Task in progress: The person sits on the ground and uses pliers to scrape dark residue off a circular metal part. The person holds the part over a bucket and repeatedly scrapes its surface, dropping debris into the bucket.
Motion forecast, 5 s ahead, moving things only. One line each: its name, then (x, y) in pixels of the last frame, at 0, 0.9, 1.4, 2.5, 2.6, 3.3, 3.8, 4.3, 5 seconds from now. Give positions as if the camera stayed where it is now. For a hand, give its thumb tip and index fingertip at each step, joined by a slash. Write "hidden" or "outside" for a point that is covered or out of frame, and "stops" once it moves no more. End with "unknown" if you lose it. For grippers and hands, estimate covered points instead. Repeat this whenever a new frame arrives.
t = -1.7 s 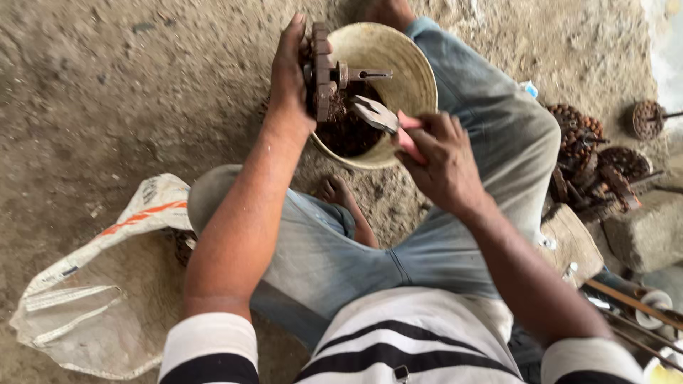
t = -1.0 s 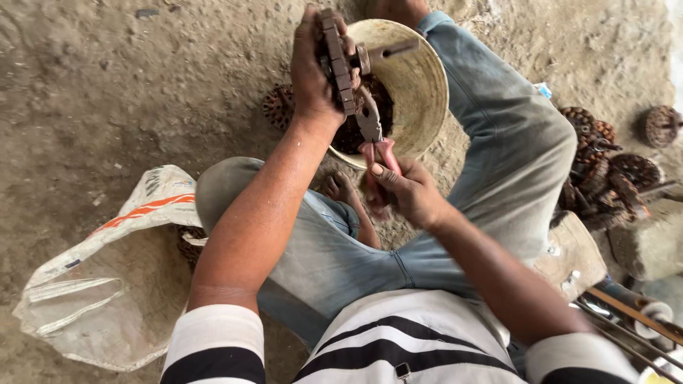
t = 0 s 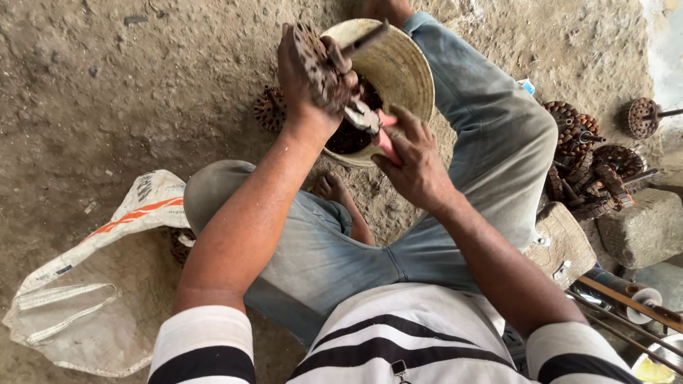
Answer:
round slotted metal stator with shaft: (318, 68) (328, 80) (363, 73) (344, 70) (333, 69) (349, 68) (337, 66) stops
red-handled pliers: (380, 129) (365, 141) (383, 143) (384, 136) (379, 140) (388, 127) (388, 135) (383, 154) (386, 143)
left hand: (284, 32)/(323, 37) (288, 28)/(329, 45) (340, 56)/(344, 49) (299, 29)/(323, 29) (292, 24)/(337, 46) (347, 32)/(326, 52) (321, 25)/(312, 53) (307, 29)/(306, 55) (308, 37)/(309, 60)
right hand: (376, 160)/(379, 124) (355, 171)/(358, 167) (375, 174)/(373, 159) (374, 169)/(370, 140) (374, 175)/(369, 148) (383, 142)/(390, 139) (391, 181)/(376, 148) (399, 197)/(371, 166) (393, 185)/(384, 165)

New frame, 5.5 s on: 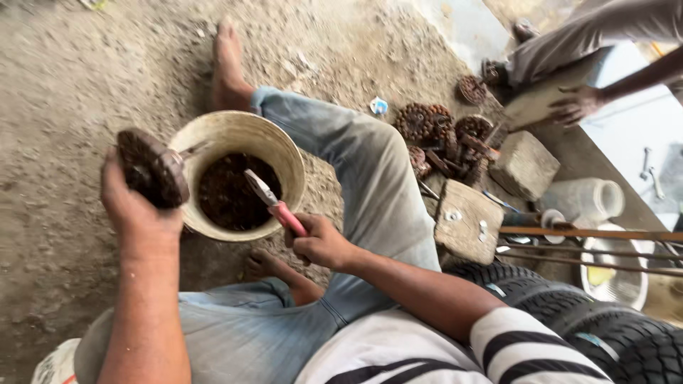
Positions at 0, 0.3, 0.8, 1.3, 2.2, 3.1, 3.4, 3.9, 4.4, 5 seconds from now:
round slotted metal stator with shaft: (153, 167) (163, 175) (181, 176) (200, 210) (173, 155) (124, 143) (142, 151) (152, 156) (159, 157) (142, 149)
red-handled pliers: (279, 209) (272, 198) (253, 185) (247, 201) (243, 221) (268, 196) (263, 206) (258, 195) (244, 196) (268, 209)
left hand: (104, 151)/(145, 141) (124, 155)/(187, 138) (136, 157)/(182, 146) (157, 173)/(193, 159) (120, 134)/(167, 130) (72, 137)/(114, 129) (84, 135)/(137, 125) (101, 133)/(152, 122) (109, 129)/(160, 121) (94, 137)/(130, 137)
right hand: (298, 243)/(283, 229) (285, 232)/(271, 202) (276, 203)/(256, 183) (273, 195)/(247, 163) (260, 275)/(241, 259) (288, 231)/(292, 207) (288, 239)/(278, 232) (286, 227)/(262, 195) (263, 226)/(257, 205) (286, 238)/(281, 227)

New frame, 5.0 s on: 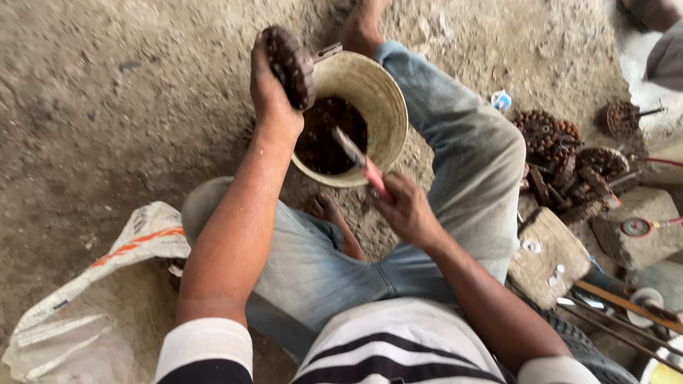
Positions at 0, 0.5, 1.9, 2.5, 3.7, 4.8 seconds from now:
round slotted metal stator with shaft: (290, 68) (316, 71) (304, 79) (346, 90) (310, 108) (312, 76)
red-handled pliers: (368, 169) (379, 131) (375, 171) (411, 113) (373, 128) (345, 156)
left hand: (260, 43)/(286, 54) (287, 46)/(313, 49) (276, 52)/(324, 58) (319, 67)/(361, 85) (294, 76)/(336, 85) (268, 41)/(291, 38)
right hand: (373, 202)/(372, 190) (378, 166)/(383, 135) (376, 206)/(374, 180) (420, 135)/(401, 108) (395, 145)/(398, 103) (348, 197)/(350, 195)

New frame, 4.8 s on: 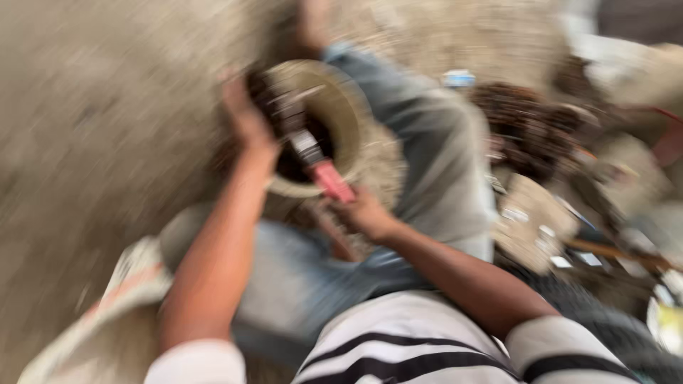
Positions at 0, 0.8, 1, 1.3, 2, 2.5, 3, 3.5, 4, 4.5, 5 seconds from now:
round slotted metal stator with shaft: (272, 101) (261, 101) (258, 99) (271, 131) (262, 109) (271, 110) (285, 112) (292, 125) (253, 110) (254, 109) (258, 99)
red-handled pliers: (321, 170) (343, 164) (343, 172) (328, 198) (330, 166) (346, 161) (344, 132) (350, 139) (317, 158) (323, 174) (359, 147)
left hand: (223, 77)/(245, 70) (223, 67)/(275, 69) (243, 84)/(277, 66) (250, 90)/(285, 83) (232, 81)/(282, 92) (246, 76)/(287, 88) (313, 119)/(293, 89) (321, 140)/(308, 110) (228, 93)/(246, 88) (236, 94)/(263, 103) (232, 77)/(272, 74)
right hand: (332, 209)/(334, 206) (349, 197)/(342, 204) (345, 207)/(331, 209) (341, 224)/(331, 214) (350, 209)/(339, 193) (373, 202)/(360, 180) (391, 148)/(360, 130) (387, 149)/(368, 140) (336, 194)/(337, 171) (323, 217)/(312, 209) (382, 182)/(365, 162)

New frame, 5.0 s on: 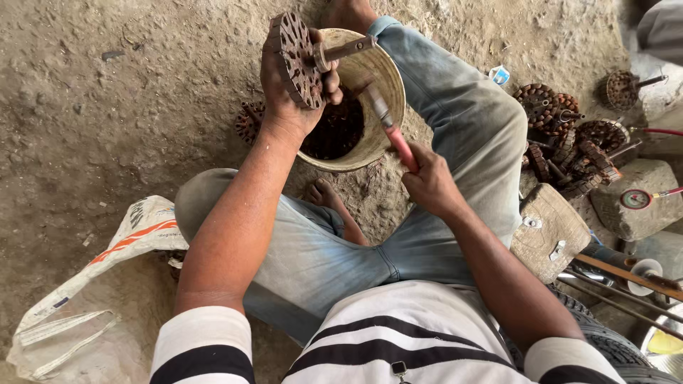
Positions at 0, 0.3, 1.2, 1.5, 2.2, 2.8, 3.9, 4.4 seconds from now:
round slotted metal stator with shaft: (299, 61) (315, 65) (330, 82) (334, 85) (324, 68) (323, 71) (302, 78) (314, 83)
red-handled pliers: (392, 131) (403, 106) (398, 99) (397, 106) (348, 148) (358, 153) (386, 138) (391, 108)
left hand: (275, 30)/(318, 35) (304, 42)/(339, 50) (309, 54)/(363, 58) (319, 57)/(357, 65) (297, 44)/(323, 56) (339, 71)/(323, 15) (270, 41)/(301, 39) (287, 47)/(324, 43)
right hand: (409, 172)/(395, 148) (432, 123)/(417, 109) (434, 111)/(409, 95) (438, 106)/(422, 77) (356, 192)/(335, 178) (353, 199)/(352, 176) (410, 153)/(387, 142) (435, 132)/(402, 111)

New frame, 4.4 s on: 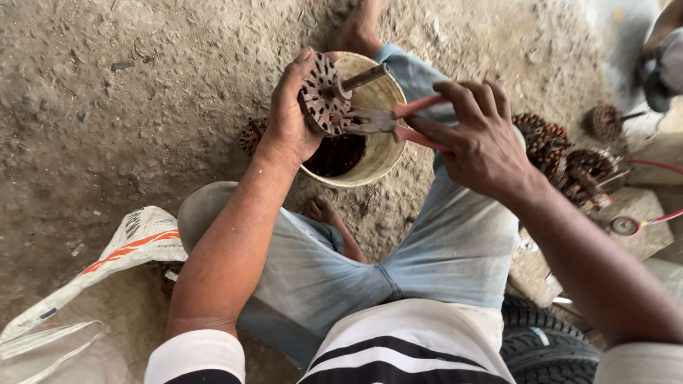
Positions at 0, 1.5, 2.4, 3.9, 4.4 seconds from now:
round slotted metal stator with shaft: (326, 94) (344, 93) (319, 86) (325, 78) (326, 83)
red-handled pliers: (399, 121) (395, 114) (391, 126) (381, 135) (381, 136)
left hand: (302, 58)/(335, 56) (312, 59)/(337, 51) (309, 49)/(328, 40) (285, 56)/(337, 26) (296, 62)/(336, 40)
right hand: (441, 145)/(410, 124) (432, 139)/(394, 121) (410, 133)/(409, 120) (375, 173)/(375, 147) (377, 167)/(374, 168)

